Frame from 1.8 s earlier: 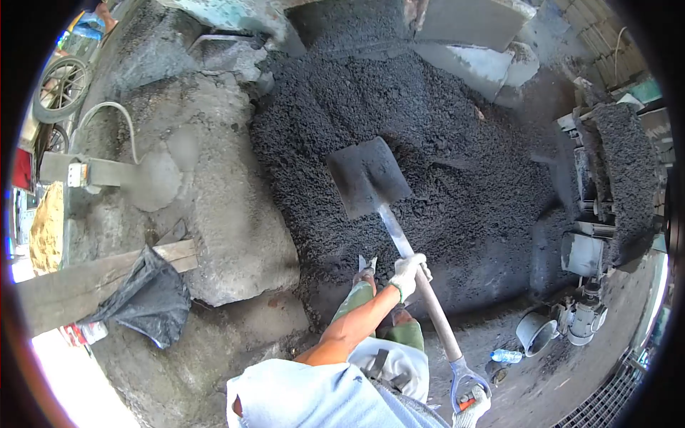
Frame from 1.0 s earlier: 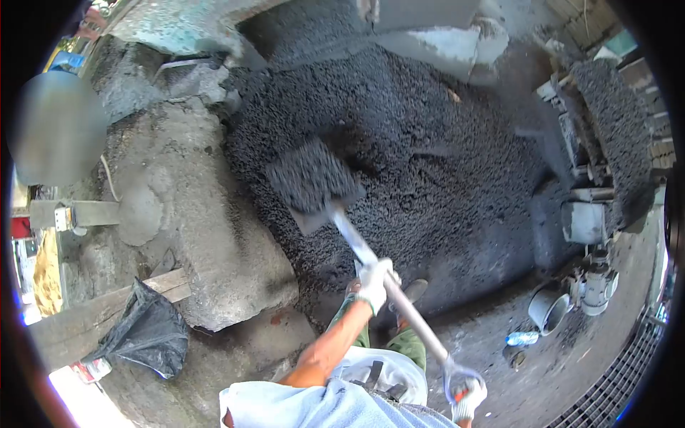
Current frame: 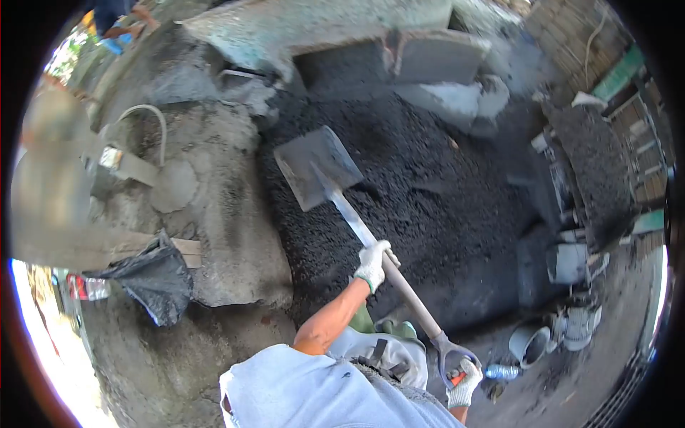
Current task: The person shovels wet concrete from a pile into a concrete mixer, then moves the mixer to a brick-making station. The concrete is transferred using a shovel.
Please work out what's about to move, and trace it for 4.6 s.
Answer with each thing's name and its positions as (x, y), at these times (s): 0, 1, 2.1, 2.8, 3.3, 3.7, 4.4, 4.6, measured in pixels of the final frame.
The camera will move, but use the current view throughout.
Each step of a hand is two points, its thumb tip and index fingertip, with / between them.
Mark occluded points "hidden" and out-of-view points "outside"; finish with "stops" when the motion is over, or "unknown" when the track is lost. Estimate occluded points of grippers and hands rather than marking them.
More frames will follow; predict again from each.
square shovel with blue and orange D-handle: (375, 251) (398, 228) (461, 241) (401, 266) (345, 225) (354, 233) (420, 270) (425, 276)
left hand: (388, 241)/(386, 245) (405, 216)/(403, 216) (433, 207)/(437, 227) (125, 182)/(114, 185) (112, 154)/(110, 150) (113, 154)/(110, 153) (348, 390)/(347, 395) (340, 372)/(341, 372)
right hand: (465, 360)/(468, 359) (438, 339)/(440, 339) (602, 352)/(624, 319) (493, 267)/(497, 253) (430, 224)/(430, 204) (433, 231)/(439, 209) (487, 238)/(491, 219) (494, 241)/(500, 218)

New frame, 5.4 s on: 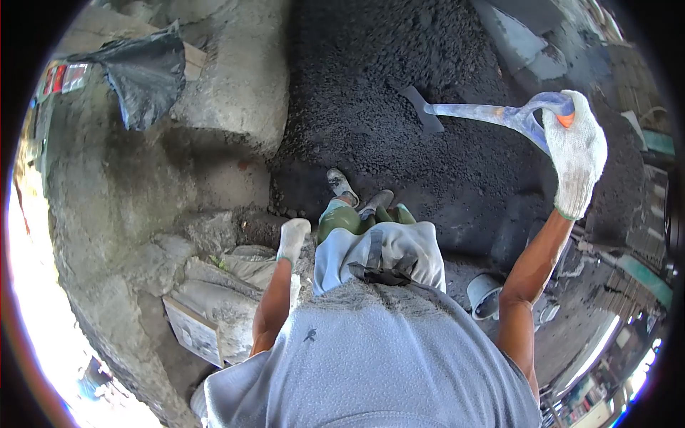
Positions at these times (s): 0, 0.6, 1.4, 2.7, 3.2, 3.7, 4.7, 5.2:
square shovel with blue and orange D-handle: (471, 111) (440, 109) (415, 119) (381, 127) (377, 126) (383, 130) (397, 111) (389, 107)
left hand: (306, 225)/(308, 226) (294, 240)/(297, 239) (263, 224)/(267, 223) (265, 272)/(269, 269) (282, 274)/(285, 275) (259, 264)/(263, 262) (297, 255)/(300, 253) (265, 238)/(269, 236)
right hand: (551, 108)/(564, 94) (522, 79)/(536, 55) (507, 88)/(520, 68) (407, 24)/outside (360, 3)/outside (378, 17)/outside (440, 37)/(454, 2) (443, 42)/(452, 5)

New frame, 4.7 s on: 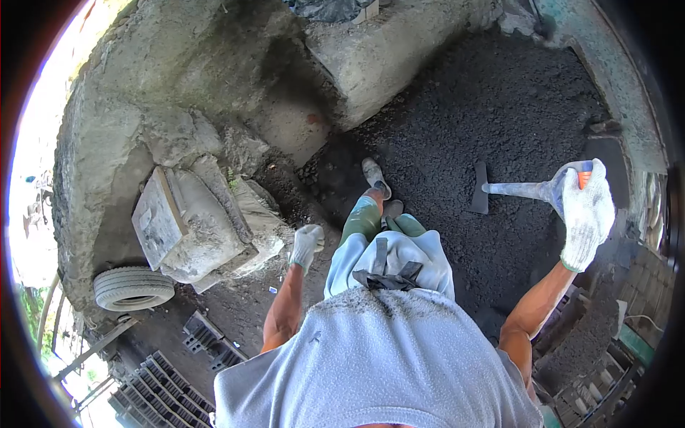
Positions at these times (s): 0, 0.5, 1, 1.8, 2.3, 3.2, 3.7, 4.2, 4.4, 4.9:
square shovel with blue and orange D-handle: (516, 189) (517, 183) (557, 196) (561, 189) (558, 206) (557, 210) (553, 176) (550, 157) (546, 150) (546, 140)
left hand: (319, 228)/(321, 228) (306, 193)/(309, 194) (331, 204)/(326, 204) (355, 141)/(356, 143) (363, 158)/(364, 159) (399, 113)/(398, 115) outside outside outside outside
right hand: (576, 172)/(596, 161) (576, 177)/(596, 163) (591, 205)/(609, 197) (589, 199)/(602, 201) (579, 218)/(591, 224) (581, 230)/(600, 224) (582, 216)/(594, 221) (582, 202)/(595, 206) (584, 199)/(598, 200) (586, 191)/(602, 187)

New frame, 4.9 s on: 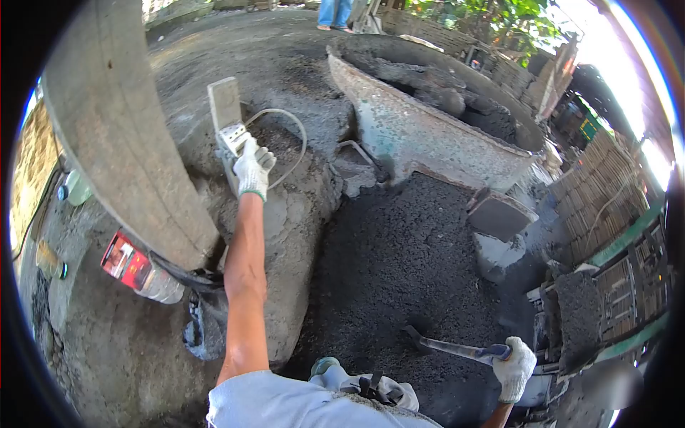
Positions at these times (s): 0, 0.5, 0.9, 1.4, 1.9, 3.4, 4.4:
square shovel with blue and orange D-handle: (454, 349) (453, 346) (454, 345) (467, 347) (503, 359) (488, 388) (502, 400)
left hand: (251, 139)/(255, 146) (251, 139)/(255, 145) (250, 138)/(254, 145) (282, 161)/(287, 166) (354, 377)/(354, 377) (472, 344)/(461, 319) (404, 398)/(401, 402)
right hand: (499, 353)/(510, 344) (496, 356)/(506, 344) (493, 355)/(504, 346) (499, 355)/(510, 345) (520, 358)/(528, 350) (508, 353)/(513, 354) (520, 387)/(527, 383)

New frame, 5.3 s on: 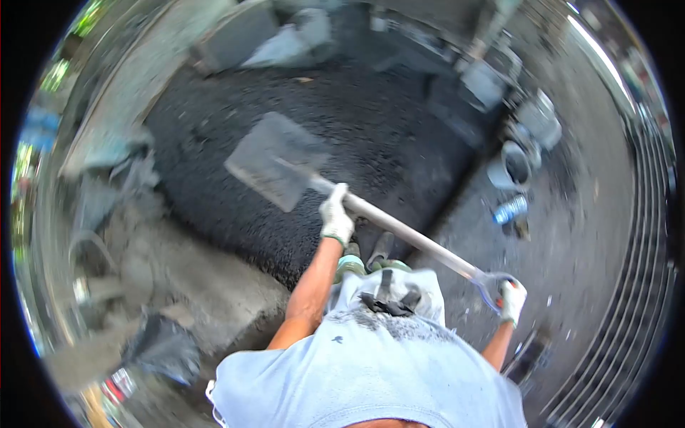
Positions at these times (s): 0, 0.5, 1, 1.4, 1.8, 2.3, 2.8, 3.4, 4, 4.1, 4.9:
square shovel with blue and orange D-handle: (375, 214) (367, 257) (417, 248) (466, 237) (493, 244) (531, 234) (557, 221) (577, 172) (597, 131) (595, 124) (581, 185)
left hand: (343, 187)/(344, 192) (359, 211)/(357, 219) (484, 215)/(476, 214) (565, 233)/(556, 233) (574, 231)/(566, 227) (600, 217)/(594, 216) (605, 200)/(604, 203) (614, 152)/(611, 154) (597, 114)/(597, 116) (593, 111)/(594, 112) (605, 146)/(605, 151)
right hand: (507, 283)/(504, 279) (492, 336)/(493, 337) (510, 355)/(510, 356) (525, 376)/(523, 374) (549, 364)/(548, 362) (588, 325)/(588, 323) (621, 271)/(620, 270) (630, 218)/(629, 217) (640, 123)/(639, 118) (635, 107)/(634, 102) (602, 84)/(600, 83)

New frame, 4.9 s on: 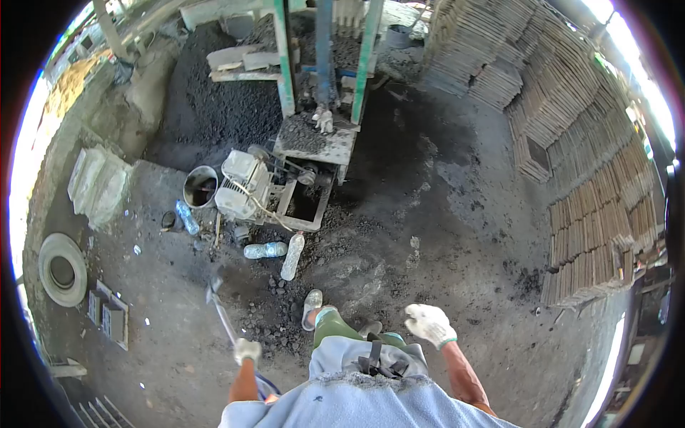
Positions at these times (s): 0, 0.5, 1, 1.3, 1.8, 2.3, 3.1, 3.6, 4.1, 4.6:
square shovel with blue and orange D-handle: (232, 334) (237, 278) (237, 278) (237, 278) (237, 278) hidden hidden hidden hidden hidden
left hand: (257, 345)/(251, 347) (349, 299)/(349, 301) (406, 148)/(404, 153) (413, 140)/(413, 141) (412, 101)/(414, 103) (401, 44)/(401, 46) (374, 5)/(373, 5) (352, 9)/(353, 10) (367, 3)/(367, 2) outside
right hand: (408, 321)/(409, 314) (451, 259)/(451, 253) (474, 229)/(473, 231) (479, 180)/(478, 183) (467, 92)/(466, 93) (446, 61)/(447, 63) (410, 20)/(409, 21) (411, 21)/(410, 22) (405, 8)/(406, 11) outside

